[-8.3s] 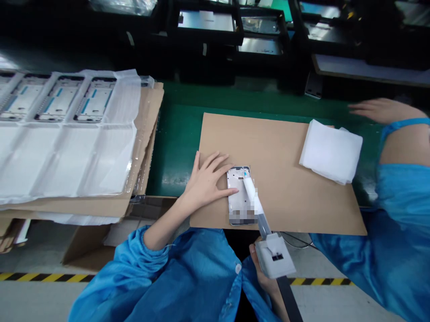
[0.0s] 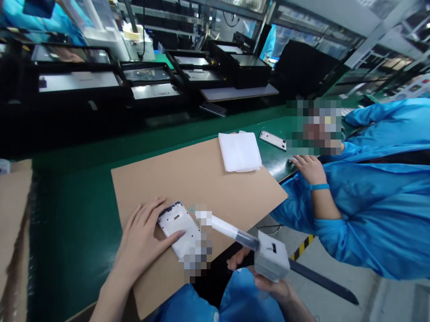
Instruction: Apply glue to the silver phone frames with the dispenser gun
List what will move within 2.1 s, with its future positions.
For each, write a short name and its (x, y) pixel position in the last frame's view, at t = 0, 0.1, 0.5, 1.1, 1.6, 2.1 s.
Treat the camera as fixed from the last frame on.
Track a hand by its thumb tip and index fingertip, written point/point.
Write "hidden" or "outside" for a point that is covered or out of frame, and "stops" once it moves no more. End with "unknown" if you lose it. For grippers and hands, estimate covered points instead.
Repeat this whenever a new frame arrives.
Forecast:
glue dispenser gun: hidden (283, 245) (254, 188) stops
left hand: (182, 228)/(171, 204) (181, 227)/(170, 204) (177, 224)/(168, 201) stops

